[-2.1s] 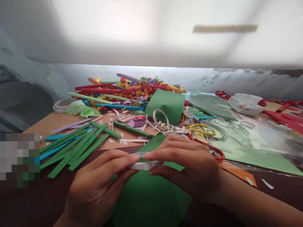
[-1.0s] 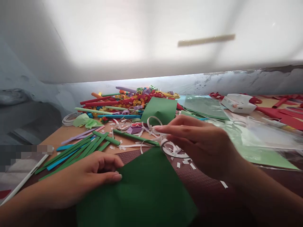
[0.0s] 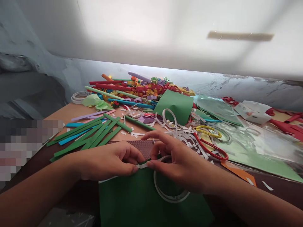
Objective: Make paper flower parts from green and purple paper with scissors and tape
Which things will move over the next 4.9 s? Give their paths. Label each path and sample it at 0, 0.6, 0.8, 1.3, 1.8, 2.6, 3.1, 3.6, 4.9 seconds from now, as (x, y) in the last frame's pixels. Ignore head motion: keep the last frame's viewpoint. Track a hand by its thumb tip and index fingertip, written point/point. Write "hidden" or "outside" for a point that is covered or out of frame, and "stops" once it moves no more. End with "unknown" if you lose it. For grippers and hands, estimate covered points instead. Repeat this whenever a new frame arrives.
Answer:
dark green paper sheet: (144, 202) (146, 200) (148, 200) (147, 199) (145, 197) (150, 189) (152, 190) (152, 190) (147, 189)
white double-sided tape roll: (172, 180) (173, 178) (173, 178) (172, 178) (172, 178) (182, 166) (179, 160) (178, 158) (182, 151)
left hand: (143, 173)/(144, 175) (145, 176)/(145, 176) (148, 173)/(146, 177) (148, 172)/(145, 177) (152, 168)/(141, 176) (152, 165)/(139, 179) (143, 183)/(144, 177) (150, 171)/(142, 176) (149, 171)/(139, 173)
right hand: (151, 165)/(140, 143) (152, 162)/(143, 141) (152, 161)/(143, 140) (152, 160)/(141, 139) (152, 160)/(141, 138) (158, 158)/(155, 151) (157, 153)/(153, 147) (158, 154)/(159, 153) (160, 152)/(159, 143)

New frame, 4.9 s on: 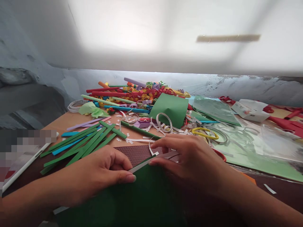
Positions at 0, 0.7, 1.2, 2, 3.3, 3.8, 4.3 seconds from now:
dark green paper sheet: (137, 201) (138, 201) (142, 198) (151, 191) hidden hidden hidden
white double-sided tape roll: (174, 158) (174, 158) (171, 157) (169, 150) hidden hidden hidden
scissors with red and yellow handles: (203, 136) (203, 136) (203, 136) (203, 136) (200, 138) (201, 126) (212, 109)
left hand: (140, 181)/(131, 183) (149, 176)/(141, 175) (160, 163)/(148, 175) (164, 161)/(152, 171) unknown
right hand: (152, 159)/(152, 150) (154, 156)/(151, 150) (159, 147)/(152, 149) (158, 142)/(150, 140) (205, 138)/(201, 129) (205, 132)/(210, 129) (208, 121)/(214, 103)

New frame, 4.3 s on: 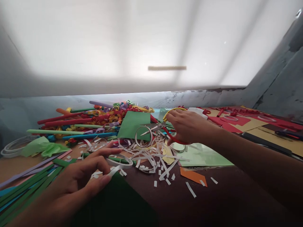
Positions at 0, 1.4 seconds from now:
scissors with red and yellow handles: (168, 126) (158, 129)
right hand: (167, 137)/(168, 121) (143, 145)/(149, 137)

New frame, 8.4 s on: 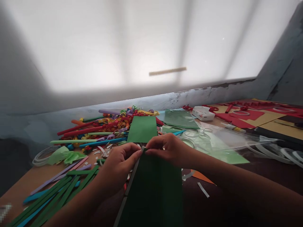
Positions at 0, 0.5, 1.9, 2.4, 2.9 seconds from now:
dark green paper sheet: (154, 189) (165, 164) (168, 175) (160, 174) (148, 212)
left hand: (148, 151)/(147, 157) (149, 155)/(147, 161) (152, 161)/(157, 158) (149, 163)/(146, 167) (130, 208)/(134, 213)
right hand: (144, 153)/(146, 155) (169, 123)/(171, 127) (153, 161)/(147, 160) unknown

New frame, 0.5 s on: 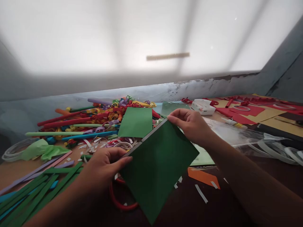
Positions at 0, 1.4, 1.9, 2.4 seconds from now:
dark green paper sheet: (157, 165) (160, 182) (150, 181) outside
left hand: (139, 155)/(136, 161) (142, 163)/(148, 158) (138, 165)/(133, 171) outside
right hand: (165, 116)/(168, 120) (143, 163)/(135, 162) unknown

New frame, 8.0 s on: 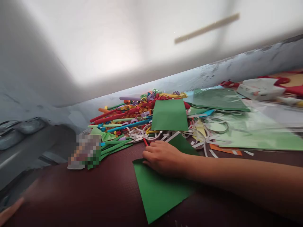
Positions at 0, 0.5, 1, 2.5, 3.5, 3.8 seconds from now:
dark green paper sheet: (163, 183) (160, 177) (169, 176) (164, 160) (177, 181) (176, 181)
right hand: (143, 163)/(147, 161) (146, 159)/(148, 153) (149, 158)/(149, 153) (174, 135)/(176, 140) (164, 157)/(160, 156) (163, 157)/(161, 156)

